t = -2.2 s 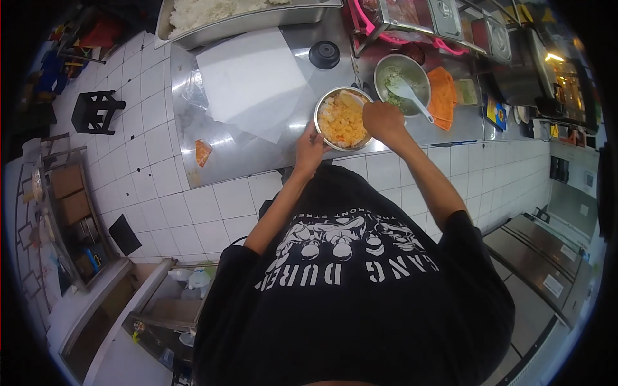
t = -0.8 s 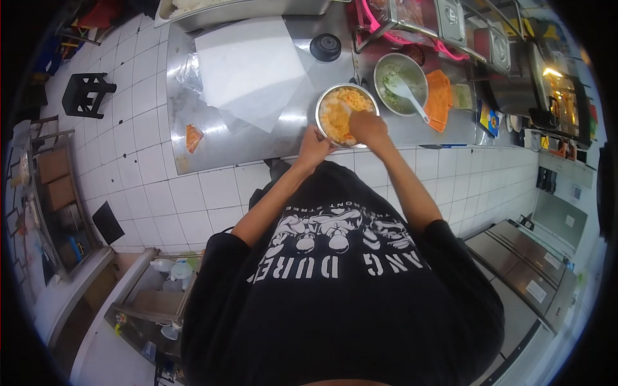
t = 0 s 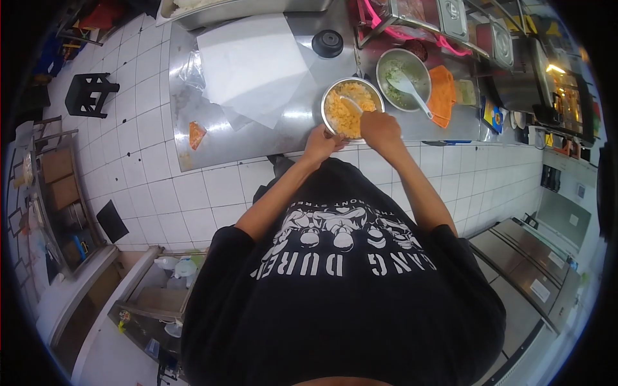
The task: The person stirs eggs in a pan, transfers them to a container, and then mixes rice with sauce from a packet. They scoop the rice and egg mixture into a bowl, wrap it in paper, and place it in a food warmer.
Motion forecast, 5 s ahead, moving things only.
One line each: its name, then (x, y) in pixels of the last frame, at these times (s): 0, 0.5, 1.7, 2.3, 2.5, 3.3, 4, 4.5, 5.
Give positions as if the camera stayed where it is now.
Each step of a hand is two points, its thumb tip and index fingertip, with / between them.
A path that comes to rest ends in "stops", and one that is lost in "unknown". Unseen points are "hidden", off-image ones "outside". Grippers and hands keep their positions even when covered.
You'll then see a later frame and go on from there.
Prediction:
white rice paddle with orange stains: (356, 107) (363, 100) (365, 101) (350, 105) (353, 112) (345, 104) (348, 104) (379, 102) (365, 104)
left hand: (342, 133)/(340, 130) (345, 137)/(343, 137) (355, 140)/(355, 139) (350, 138)/(351, 138) (348, 134)/(349, 135) (342, 138)/(340, 138) (352, 140)/(352, 141) (335, 140)/(333, 140) (340, 134)/(339, 138)
right hand: (365, 124)/(368, 124) (366, 111)/(369, 112) (370, 115)/(373, 118) (361, 122)/(364, 122) (364, 127)/(367, 127) (356, 116)/(360, 118) (358, 117)/(361, 119) (382, 113)/(385, 116) (360, 118)/(364, 118)

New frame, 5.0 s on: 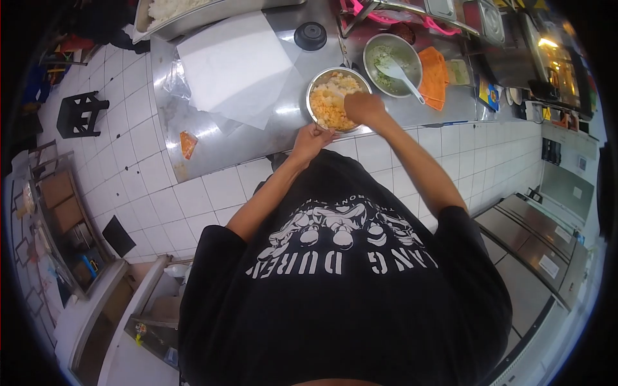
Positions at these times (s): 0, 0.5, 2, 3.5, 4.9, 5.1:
steel bowl of orange rice: (339, 99) (340, 98) (337, 98) (324, 95) (326, 101) (325, 100)
white rice paddle with orange stains: (354, 95) (353, 88) (347, 93) (331, 93) (339, 85) (328, 95)
left hand: (332, 128)/(332, 132) (330, 128)/(327, 130) (338, 131)/(339, 131) (294, 103)/(286, 94) (300, 114)/(297, 110) (300, 115)/(297, 111)
right hand: (351, 110)/(355, 109) (363, 98)/(367, 98) (358, 106)/(360, 108) (345, 104)/(348, 105) (348, 96)/(352, 98) (344, 103)/(348, 104)

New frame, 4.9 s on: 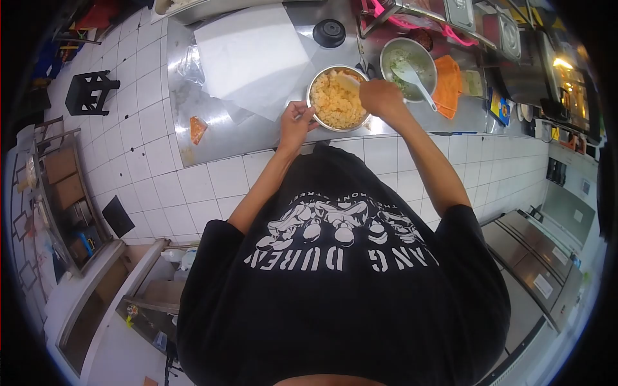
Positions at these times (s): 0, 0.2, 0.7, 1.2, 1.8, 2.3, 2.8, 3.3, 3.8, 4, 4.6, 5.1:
white rice paddle with orange stains: (354, 84) (342, 93) (342, 105) (351, 95) (361, 83) (346, 94) (349, 92) (360, 93) (374, 112) (375, 94) (356, 92) (364, 91)
left hand: (313, 109)/(310, 105) (313, 110)/(310, 106) (316, 114)/(311, 110) (315, 114)/(306, 104) (320, 104)/(330, 79) (313, 112)/(308, 99) (321, 119)/(310, 106) (313, 121)/(304, 101) (305, 128)/(325, 122) (321, 124)/(334, 125) (338, 126)/(344, 130) (334, 125)/(338, 126)
right hand: (363, 96)/(366, 98) (358, 102)/(362, 104) (358, 119)/(360, 118) (365, 107)/(369, 108) (371, 93)/(373, 94) (355, 112)/(358, 113) (354, 110)/(358, 110) (371, 106)/(374, 107) (381, 122)/(386, 124) (379, 114)/(383, 118) (357, 112)/(350, 116) (362, 107)/(359, 109)

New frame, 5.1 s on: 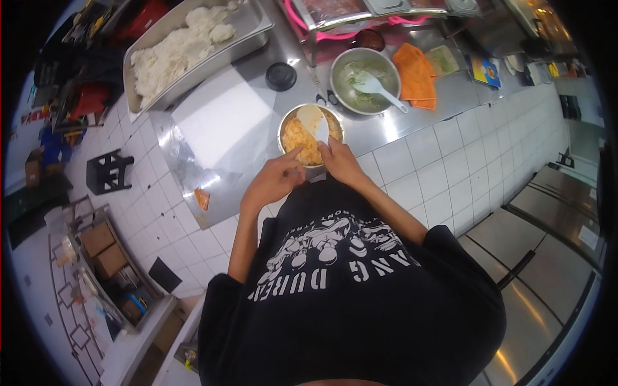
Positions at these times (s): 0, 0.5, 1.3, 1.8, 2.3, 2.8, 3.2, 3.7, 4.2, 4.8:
white rice paddle with orange stains: (319, 127) (345, 142) (332, 130) (321, 137) (328, 138) (302, 151) (315, 127) (318, 134) (326, 135) (339, 139)
small black bowl: (281, 76) (281, 76) (260, 135) (270, 133) (264, 139) (284, 148) (278, 149) (283, 150) (289, 144) (298, 141)
left hand: (293, 176)/(298, 175) (280, 152)/(272, 140) (248, 140)/(258, 128) (253, 144)/(266, 128) (261, 150)/(257, 133) (296, 167)/(270, 133) (291, 164)/(266, 136) (295, 167)/(272, 137) (296, 166)/(286, 125) (309, 161)/(288, 127)
right hand: (319, 145)/(322, 145) (351, 158)/(357, 158) (342, 130)/(344, 131) (325, 136)/(333, 137) (335, 134)/(340, 139) (334, 162)/(330, 153) (325, 132)/(332, 132) (323, 136)/(330, 138) (335, 139)/(340, 142) (358, 163)/(349, 139)

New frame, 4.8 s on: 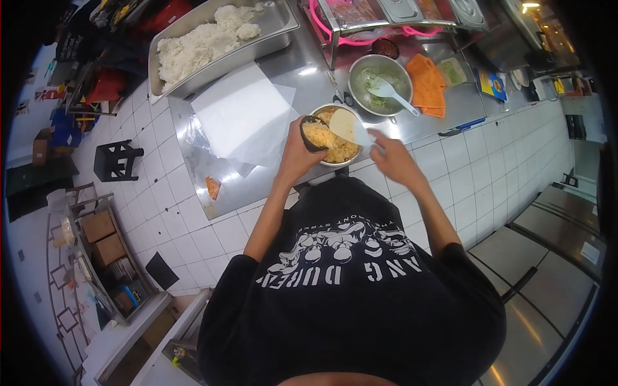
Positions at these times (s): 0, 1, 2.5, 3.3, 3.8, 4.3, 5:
white rice paddle with orange stains: (355, 131) (350, 121) (335, 140) (332, 140) (330, 140) (337, 129) (344, 132)
small black bowl: (315, 134) (300, 144) (325, 136) (318, 137) (317, 140) (304, 141) (310, 137)
left hand: (326, 152)/(308, 117) (314, 157)/(294, 131) (332, 150)/(317, 116) (326, 156)/(313, 118) (326, 158)/(311, 124) (316, 157)/(295, 130) (319, 154)/(303, 121)
right hand: (372, 155)/(365, 132) (359, 130)/(361, 129) (350, 170)/(345, 146) (348, 149)/(344, 142) (347, 151)/(342, 143) (350, 135)/(355, 136) (356, 148)/(354, 143)

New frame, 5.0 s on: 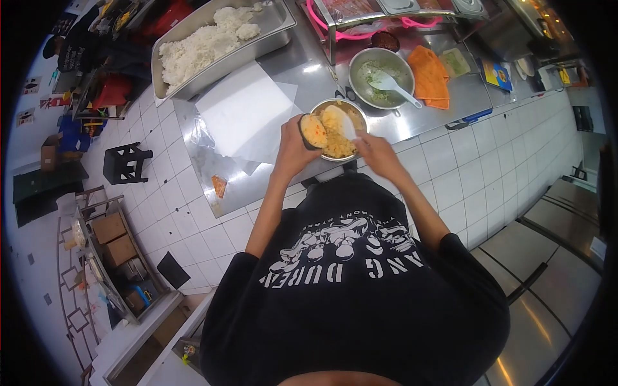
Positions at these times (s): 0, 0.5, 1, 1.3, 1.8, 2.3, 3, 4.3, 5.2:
white rice paddle with orange stains: (346, 126) (345, 130) (333, 139) (332, 136) (330, 130) (338, 136) stops
small black bowl: (311, 132) (316, 131) (323, 134) (323, 136) (284, 144) (234, 121) (283, 76) (290, 74) (290, 74)
left hand: (320, 149)/(303, 116) (331, 149)/(308, 115) (336, 151)/(311, 118) (336, 153)/(308, 123) (300, 158)/(264, 132) (234, 161)/(225, 147) (228, 158)/(229, 154) (240, 138)/(241, 129) (234, 122)/(227, 99)
right hand: (357, 142)/(356, 137) (360, 142)/(352, 133) (353, 145)/(345, 137) (351, 142)/(344, 134) (325, 123)/(317, 119) (234, 125)/(238, 110) (269, 85)/(278, 70) (269, 121)/(278, 126) (262, 107)/(264, 105)

